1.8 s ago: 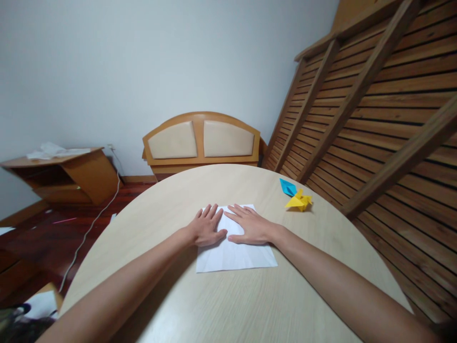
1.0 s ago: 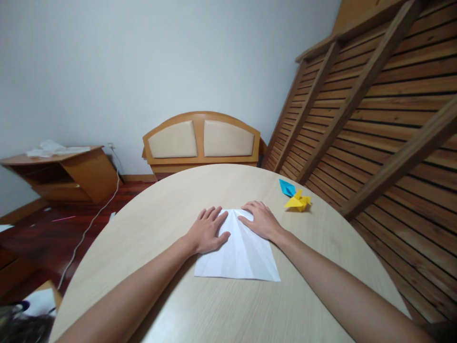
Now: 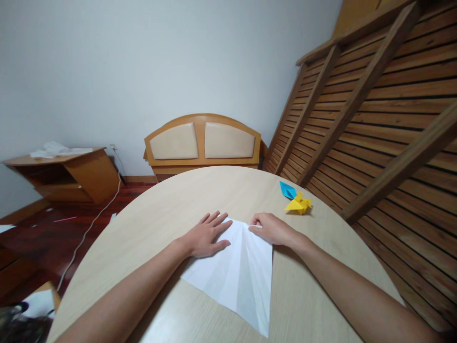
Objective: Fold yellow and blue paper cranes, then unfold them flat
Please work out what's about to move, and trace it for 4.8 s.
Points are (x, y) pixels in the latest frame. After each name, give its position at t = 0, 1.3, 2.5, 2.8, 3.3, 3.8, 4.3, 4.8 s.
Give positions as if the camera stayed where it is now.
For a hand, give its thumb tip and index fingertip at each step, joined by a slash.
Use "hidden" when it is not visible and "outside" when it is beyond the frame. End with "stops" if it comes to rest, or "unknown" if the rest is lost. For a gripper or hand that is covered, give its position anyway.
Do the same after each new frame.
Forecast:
white sheet of paper: (234, 271) (225, 252) (207, 227) (207, 229) (213, 231) (216, 227) (222, 223) (225, 218)
left hand: (229, 244)/(233, 222) (235, 237)/(237, 217) (220, 225)/(223, 217) (224, 229)/(227, 217) (223, 229)/(232, 225) (227, 230)/(232, 228) (233, 247)/(236, 229) (230, 232)/(228, 237)
right hand: (252, 227)/(251, 228) (242, 215)/(242, 217) (231, 267)/(220, 235) (230, 266)/(221, 237) (230, 274)/(224, 243) (227, 264)/(228, 241) (235, 247)/(235, 235) (241, 229)/(246, 233)

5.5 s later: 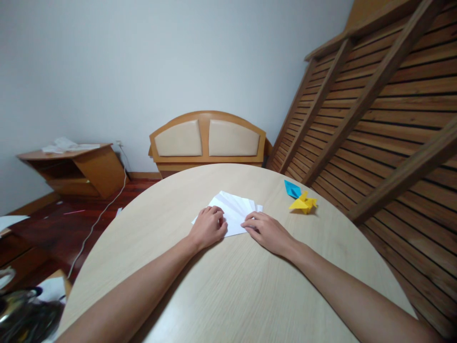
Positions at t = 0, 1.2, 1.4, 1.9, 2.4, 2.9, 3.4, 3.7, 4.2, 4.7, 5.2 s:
white sheet of paper: (231, 214) (243, 217) (242, 217) (242, 218) (241, 219) (241, 219) (240, 218) (240, 216) (239, 216) (243, 220) (244, 220)
left hand: (226, 223)/(224, 225) (220, 216)/(218, 206) (229, 224)/(231, 213) (232, 229)/(231, 219) (237, 239)/(236, 219) (236, 240)/(237, 219) (236, 241)/(239, 220) (237, 241)/(240, 220) (237, 243)/(241, 220) (238, 251)/(246, 226) (239, 251)/(249, 229)
right hand: (247, 227)/(241, 228) (238, 263)/(228, 235) (238, 262)/(228, 233) (248, 257)/(234, 235) (272, 231)/(250, 225) (269, 229)/(255, 227) (269, 233)/(255, 229) (265, 235)/(255, 236) (256, 227)/(254, 229) (250, 225)/(247, 213) (250, 226)/(249, 222)

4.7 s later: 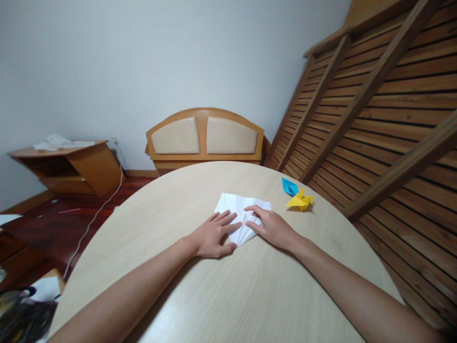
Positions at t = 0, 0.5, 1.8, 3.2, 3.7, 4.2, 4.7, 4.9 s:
white sheet of paper: (240, 217) (240, 217) (234, 216) (233, 214) (230, 212) (230, 212) (227, 211) (224, 211)
left hand: (234, 248)/(243, 223) (235, 249)/(245, 226) (237, 242)/(246, 228) (237, 243)/(246, 230) (237, 239)/(243, 226) (236, 237)/(242, 223) stops
right hand: (247, 222)/(244, 211) (247, 223)/(246, 219) (246, 225)/(248, 207) (244, 226)/(239, 216) (245, 228)/(244, 212) (243, 242)/(236, 225) (246, 238)/(240, 232) (250, 233)/(243, 231)

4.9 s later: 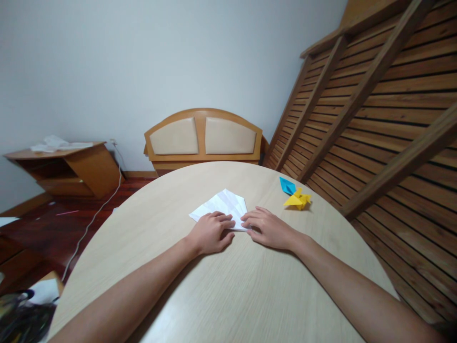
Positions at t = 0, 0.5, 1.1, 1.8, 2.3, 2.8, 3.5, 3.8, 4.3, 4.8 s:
white sheet of paper: (223, 211) (220, 211) (219, 212) (221, 212) (222, 212) (223, 210) (229, 207) (230, 208) (231, 210) (233, 216)
left hand: (233, 235)/(237, 228) (229, 230)/(229, 232) (230, 225)/(227, 225) (225, 221)/(225, 215) (220, 217)/(222, 211) (226, 221)/(222, 225) (227, 221)/(230, 217) (220, 216)/(219, 207) (222, 217)/(217, 208) (229, 227)/(227, 212)
right hand: (249, 232)/(242, 230) (246, 230)/(243, 231) (245, 228)/(245, 230) (244, 228)/(238, 226) (245, 229)/(237, 228) (243, 236)/(233, 224) (241, 241)/(234, 220) (242, 243)/(233, 220) (241, 253)/(230, 225) (243, 257)/(230, 229)

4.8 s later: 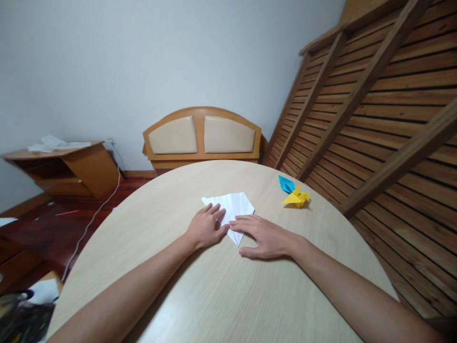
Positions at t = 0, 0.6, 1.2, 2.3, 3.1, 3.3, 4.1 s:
left hand: (228, 226)/(225, 211) (235, 237)/(227, 211) (238, 241)/(232, 212) (237, 237)/(233, 215) (238, 237)/(241, 226) (236, 237)/(242, 227) (234, 238)/(243, 227)
right hand: (241, 255)/(228, 228) (239, 237)/(230, 231) (238, 238)/(230, 231) (238, 244)/(232, 228) (248, 236)/(240, 220) (251, 235)/(241, 221) (248, 224)/(240, 225)

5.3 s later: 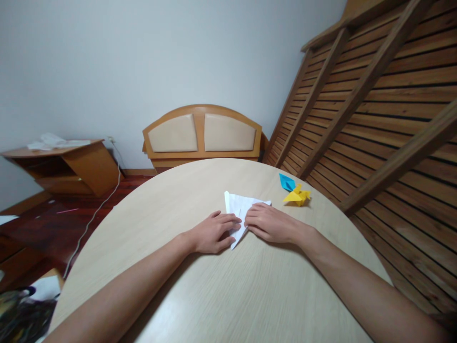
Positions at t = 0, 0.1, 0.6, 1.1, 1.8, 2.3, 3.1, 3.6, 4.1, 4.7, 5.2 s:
left hand: (234, 241)/(243, 230) (234, 242)/(244, 230) (232, 242)/(239, 233) (234, 242)/(238, 234) (233, 242)/(238, 232) (233, 243)/(240, 229) (230, 249)/(241, 228) (230, 250)/(241, 228) (224, 241)/(240, 230) (231, 240)/(240, 223) (233, 241)/(242, 222)
right hand: (248, 227)/(247, 232) (246, 228)/(247, 232) (241, 228)/(239, 219) (240, 225)/(236, 204) (239, 226)/(237, 205) (242, 222)/(237, 209) (232, 244)/(236, 209) (236, 239)/(237, 207) (236, 242)/(236, 206) (235, 243)/(236, 207) (238, 239)/(237, 211)

